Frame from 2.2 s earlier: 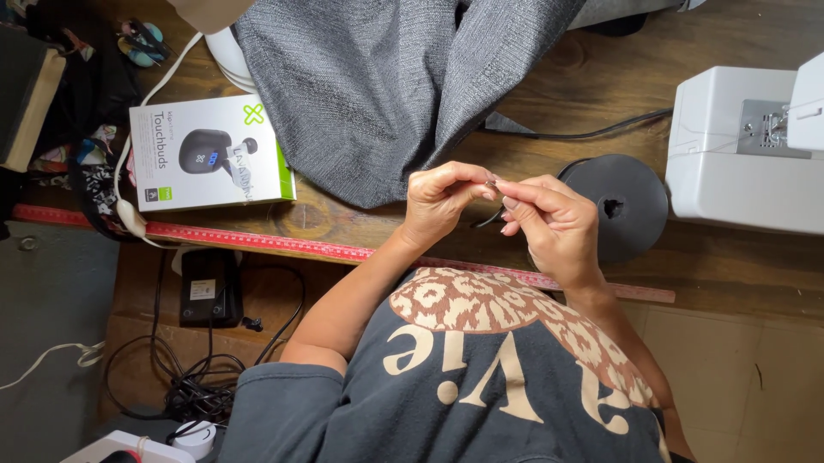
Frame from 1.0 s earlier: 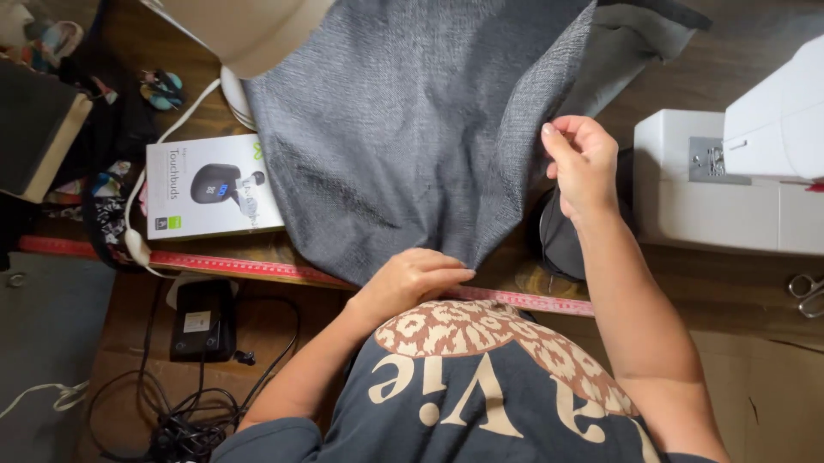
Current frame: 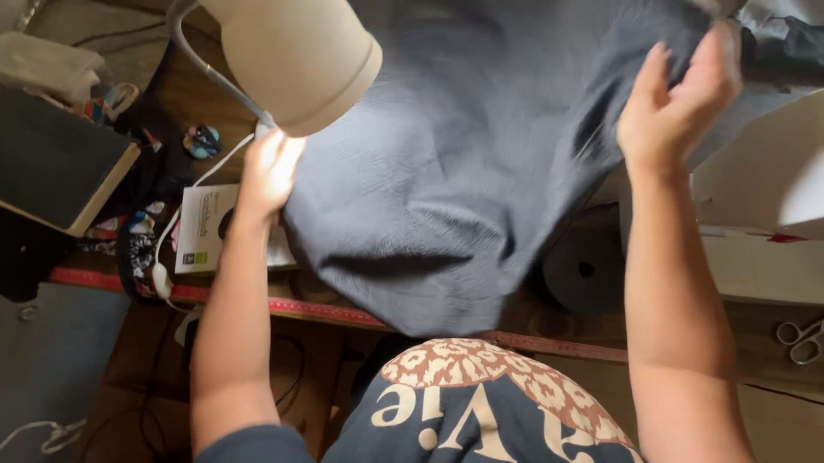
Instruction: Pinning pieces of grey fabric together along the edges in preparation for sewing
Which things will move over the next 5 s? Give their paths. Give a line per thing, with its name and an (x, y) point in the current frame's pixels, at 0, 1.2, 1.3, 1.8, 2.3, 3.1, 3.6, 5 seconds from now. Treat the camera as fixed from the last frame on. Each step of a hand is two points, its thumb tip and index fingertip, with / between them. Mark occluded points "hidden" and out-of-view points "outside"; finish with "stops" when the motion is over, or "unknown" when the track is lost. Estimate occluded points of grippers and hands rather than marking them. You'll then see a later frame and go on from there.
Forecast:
large grey fabric piece: (463, 154) (470, 111) (470, 107) (459, 99) (470, 97) stops
metal safety pin: hidden hidden hidden (616, 148) (589, 186) (590, 183) (602, 177) (634, 175)
thin black cord: hidden hidden hidden (502, 268) (497, 269) (479, 286) (483, 286) (490, 287)
left hand: (302, 135)/(314, 136) (542, 158)/(555, 174) (557, 184)/(532, 219) (563, 151)/(556, 175) (585, 146)/(581, 184) (589, 142)/(590, 185) (592, 149)/(596, 185) (593, 155)/(594, 180)
right hand: (657, 51)/(688, 40) (603, 192)/(583, 197) (602, 170)/(594, 176) (610, 170)/(612, 156) (586, 197)/(582, 200) (592, 194)/(590, 202) (602, 192)/(601, 201) (574, 183)/(609, 177)

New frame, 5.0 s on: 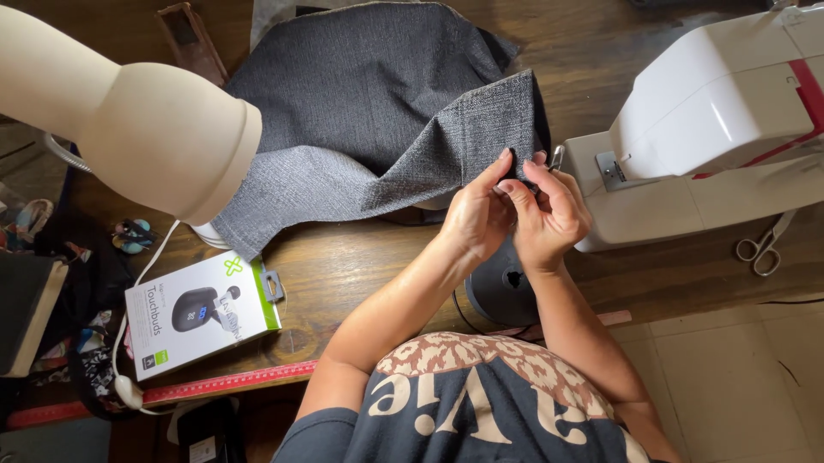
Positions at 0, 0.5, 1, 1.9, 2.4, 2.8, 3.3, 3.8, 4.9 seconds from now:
large grey fabric piece: (380, 122) (380, 119) (386, 116) (369, 116) (368, 122) (361, 117) (357, 112) stops
metal safety pin: (556, 158) (553, 160) (541, 154) (521, 143) (519, 136) (517, 130) (515, 123) (517, 123) (511, 118)
thin black cord: (457, 304) (462, 282) (463, 292) (474, 258) (464, 258) (453, 256) (433, 276) stops
left hand: (515, 148)/(526, 168) (503, 159)/(503, 187) (531, 204)/(521, 231) (486, 169)/(502, 156) (495, 161)/(498, 152) (481, 162)/(483, 151) (467, 152)/(467, 147) (469, 155)/(474, 143) (467, 152)/(473, 140)
right hand: (505, 180)/(534, 165) (519, 183)/(526, 172) (539, 161)/(542, 163) (508, 163)/(498, 163) (513, 153)/(506, 158) (504, 148)/(496, 155) (491, 148)/(494, 145) (492, 145)/(494, 147) (495, 142)/(490, 143)

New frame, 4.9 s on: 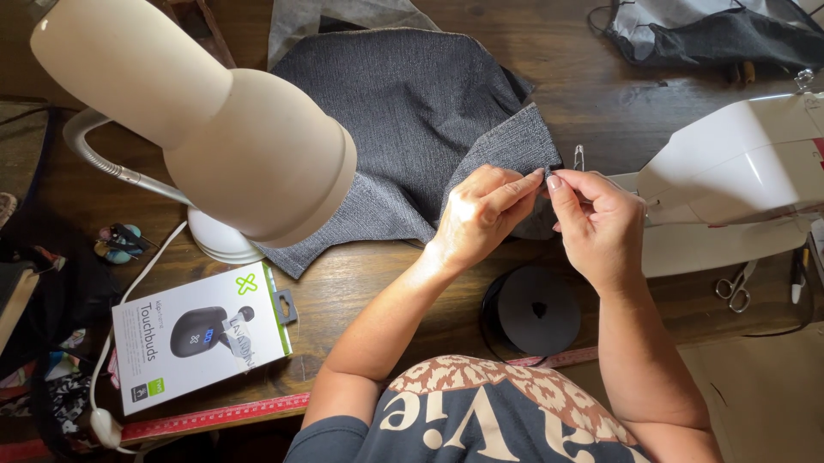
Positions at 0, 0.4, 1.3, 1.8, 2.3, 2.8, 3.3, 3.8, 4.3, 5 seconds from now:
large grey fabric piece: (415, 139) (413, 140) (412, 145) (417, 142) (421, 146) (424, 143) (437, 142) (418, 145) (421, 143) (430, 144)
metal safety pin: (578, 158) (579, 157) (576, 164) (571, 192) (565, 219) (571, 233) (568, 243) hidden hidden (567, 258)
thin black cord: (483, 311) (482, 310) (486, 311) (490, 306) (493, 291) (493, 306) (488, 303) (485, 325) (490, 304) (502, 293)
left hand: (531, 187)/(541, 176) (530, 187)/(539, 176) (520, 192)/(526, 182) (530, 197)/(533, 186) (545, 208)/(552, 201) (563, 222)/(565, 222) (574, 229)/(573, 230) (577, 279)/(543, 248) (567, 232)/(547, 252) (556, 238)/(558, 247)
right hand: (559, 179)/(551, 179) (556, 178)/(551, 179) (556, 185)/(552, 192) (566, 215)/(553, 202) (566, 232)/(571, 227) (568, 236)/(578, 239) (575, 238)/(592, 224) (579, 228)/(588, 222) (567, 244)/(578, 238) (575, 255)/(580, 253)

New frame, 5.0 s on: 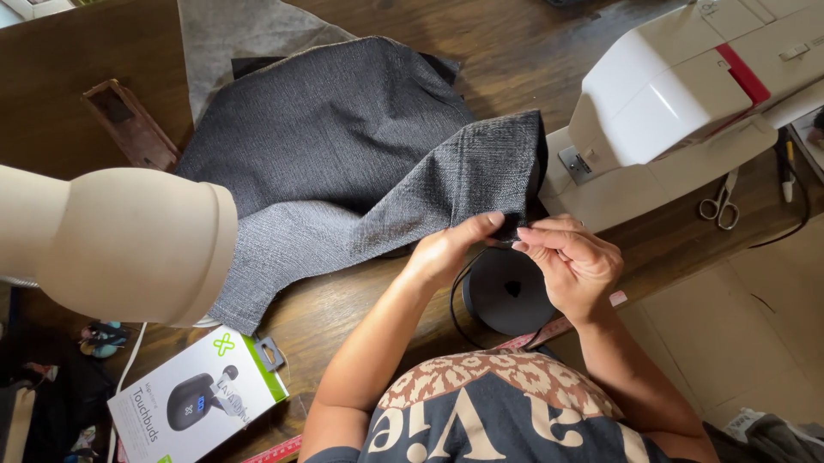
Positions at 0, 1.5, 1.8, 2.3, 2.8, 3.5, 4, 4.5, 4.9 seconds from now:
large grey fabric piece: (348, 167) (360, 169) (360, 170) (359, 171) (365, 173) (363, 173) (371, 170) (396, 267) outside
thin black cord: (453, 296) (458, 317) (456, 317) (459, 321) (457, 324) (505, 269) (526, 226) (529, 272) (532, 310)
left hand: (502, 221)/(514, 225) (508, 210)/(523, 213) (517, 211)/(520, 222) (537, 201)/(503, 237) (530, 204)/(508, 231) (520, 206)/(513, 240) (330, 271)/(292, 234) (382, 360)/(382, 343) outside
right hand: (515, 237)/(519, 235) (519, 239)/(520, 240) (524, 230)/(525, 233) (515, 244)/(516, 249) (522, 234)/(537, 221) (520, 240)/(521, 235) (559, 164)/(576, 149) (578, 203)/(589, 196) (572, 321)/(554, 328)

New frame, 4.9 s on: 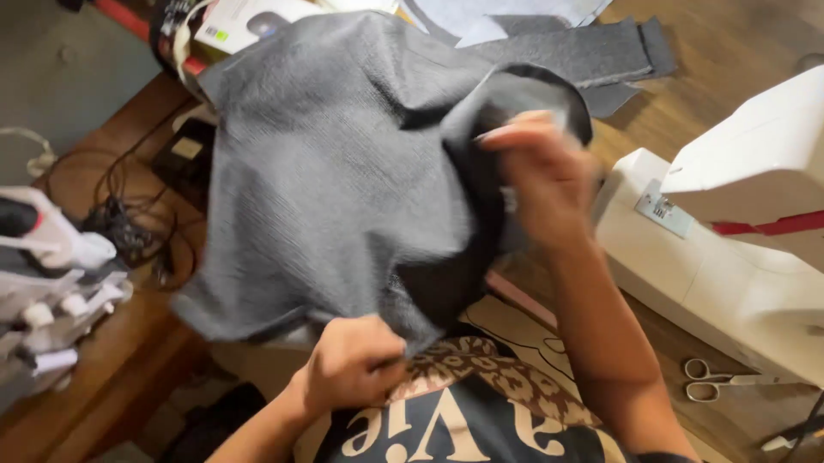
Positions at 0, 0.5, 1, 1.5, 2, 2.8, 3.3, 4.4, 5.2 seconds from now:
large grey fabric piece: (367, 180) (391, 267) (440, 198) (449, 147) (441, 142) (424, 147) stops
thin black cord: (498, 161) (461, 187) hidden hidden hidden hidden hidden hidden hidden
left hand: (411, 360)/(402, 355) (514, 347)/(528, 326) (465, 141)/(455, 132) (525, 112)/(528, 113) (507, 132)/(514, 121) (483, 126)/(487, 122) (478, 126)/(479, 124) (466, 147)/(471, 138) (459, 145)/(463, 120)
right hand: (514, 155)/(499, 150) (519, 237)/(497, 232) (543, 136)/(547, 125) (544, 131)/(550, 123) (511, 148)/(520, 135) (503, 145)/(507, 143) (492, 139)/(498, 141) (474, 155)/(478, 147) (463, 146)/(464, 144)

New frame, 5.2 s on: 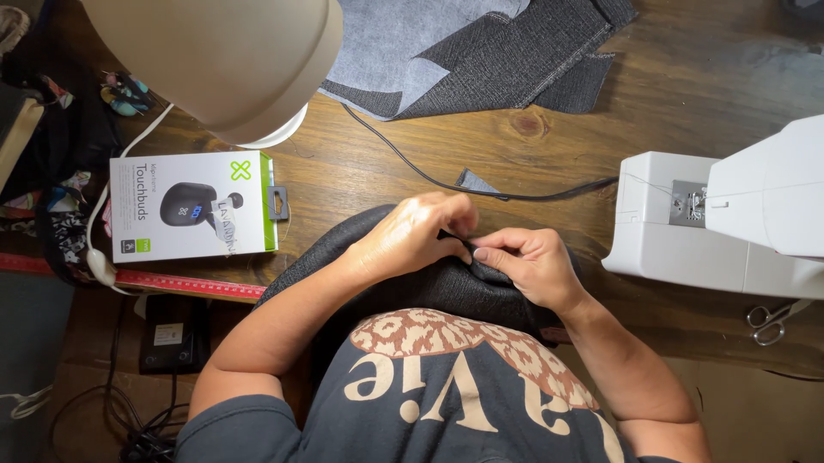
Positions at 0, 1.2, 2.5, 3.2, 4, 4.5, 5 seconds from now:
large grey fabric piece: (431, 283) (437, 284) (433, 293) (435, 296) (442, 300) (428, 296) (422, 295)
left hand: (471, 260)/(463, 233) (474, 241)/(466, 238) (445, 267)/(438, 257) (460, 263)/(456, 257) (471, 267)/(464, 262) (467, 272)/(458, 242) (431, 269)/(428, 260)
right hand: (473, 253)/(471, 248) (508, 251)/(527, 247) (469, 254)/(465, 249) (470, 268)/(473, 260) (485, 266)/(486, 266) (467, 260)/(457, 262) (467, 259)/(460, 265)

